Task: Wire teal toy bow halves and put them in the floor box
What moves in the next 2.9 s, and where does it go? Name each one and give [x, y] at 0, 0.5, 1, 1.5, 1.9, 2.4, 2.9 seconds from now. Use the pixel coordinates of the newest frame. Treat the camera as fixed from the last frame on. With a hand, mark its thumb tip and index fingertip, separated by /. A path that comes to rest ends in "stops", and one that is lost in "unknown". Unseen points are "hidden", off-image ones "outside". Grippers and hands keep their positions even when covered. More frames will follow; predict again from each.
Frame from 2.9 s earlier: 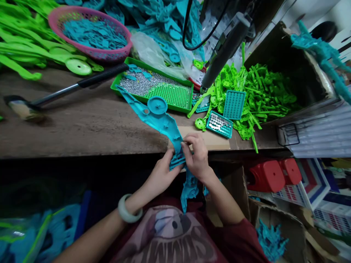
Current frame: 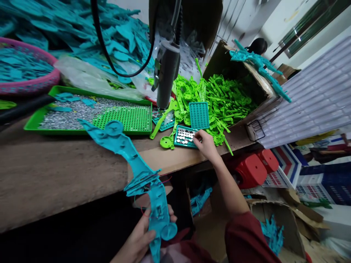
teal toy bow half: [144, 179] [135, 164] [137, 162] [142, 160] [135, 159] [132, 157] [139, 162]
left hand: [158, 217]/[167, 207] [155, 200]/[157, 194] [153, 202]/[158, 188] [155, 201]/[161, 185] [154, 196]/[158, 188] [145, 189]/[157, 187] [149, 198]/[157, 185]
right hand: [194, 138]/[193, 139] [193, 142]/[193, 143] [159, 201]/[157, 205] [165, 199]/[157, 199] [185, 161]/[179, 159] [186, 148]/[185, 150] [161, 199]/[150, 199]

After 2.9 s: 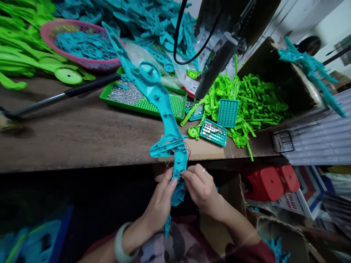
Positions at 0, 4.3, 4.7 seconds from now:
teal toy bow half: [173, 142] hidden [150, 152]
right hand: [186, 179]/[179, 176] [222, 131]/[223, 132] [223, 131]/[223, 130]

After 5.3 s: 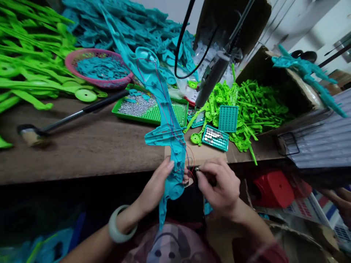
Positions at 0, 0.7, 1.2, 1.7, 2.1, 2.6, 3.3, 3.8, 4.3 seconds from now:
teal toy bow half: [170, 133] [175, 141] [178, 145] [173, 143] [180, 147] [165, 148] [170, 147] [166, 149] [175, 156]
left hand: [180, 163]/[184, 162] [186, 183]/[187, 165] [188, 190]/[188, 165] [186, 195]/[188, 166] [191, 185]/[190, 169] [179, 175]/[179, 173] [185, 178]/[183, 174] [181, 190]/[180, 171] [177, 204]/[183, 173]
right hand: [196, 175]/[194, 176] [192, 171]/[189, 176] [189, 184]/[183, 184] [186, 184]/[180, 181] [182, 153]/[187, 152] [227, 132]/[224, 133] [224, 139]/[223, 139] [186, 183]/[182, 180] [180, 190]/[180, 195]

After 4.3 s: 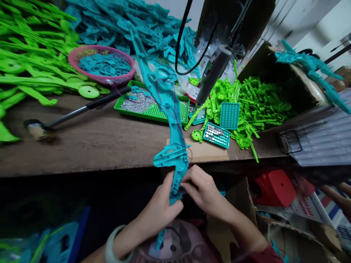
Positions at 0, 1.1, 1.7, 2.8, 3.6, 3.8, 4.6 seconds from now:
teal toy bow half: [175, 152] [125, 153] [151, 155] [125, 158] [140, 175] [145, 180] [108, 179]
left hand: [178, 199]/[183, 169] [147, 176]/[155, 173] [169, 177]/[172, 171] [157, 189]/[165, 174] unknown
right hand: [181, 185]/[180, 189] [312, 154]/[301, 159] [172, 139]/[169, 131] [163, 184]/[166, 182] unknown

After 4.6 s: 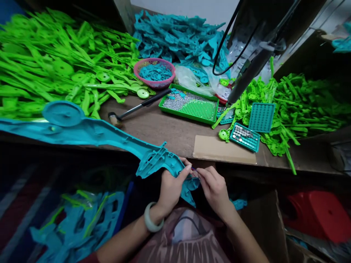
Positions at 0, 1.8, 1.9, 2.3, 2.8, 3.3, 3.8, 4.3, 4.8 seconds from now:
teal toy bow half: [154, 159] hidden hidden hidden [165, 176] [177, 170] [181, 172] [183, 172] [184, 170]

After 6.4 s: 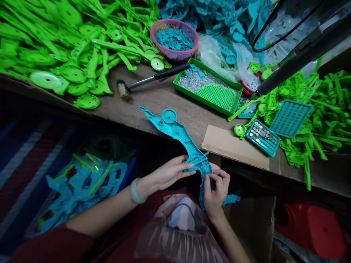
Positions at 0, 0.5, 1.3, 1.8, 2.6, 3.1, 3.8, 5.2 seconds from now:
teal toy bow half: [197, 160] [196, 159] [193, 159] [193, 159] [192, 166] [196, 169] [199, 167] [200, 164]
left hand: [195, 165]/[197, 159] [196, 167]/[196, 161] [194, 167]/[192, 162] [193, 170]/[192, 164] [191, 185]/[194, 175] [197, 181]/[197, 170] [200, 180]/[199, 172] [194, 178]/[194, 178]
right hand: [210, 177]/[208, 177] [206, 178]/[205, 181] [200, 175]/[200, 175] [198, 171]/[197, 171] [195, 177]/[193, 182] [203, 190]/[204, 191] [208, 183]/[202, 183] [200, 173]/[197, 170]

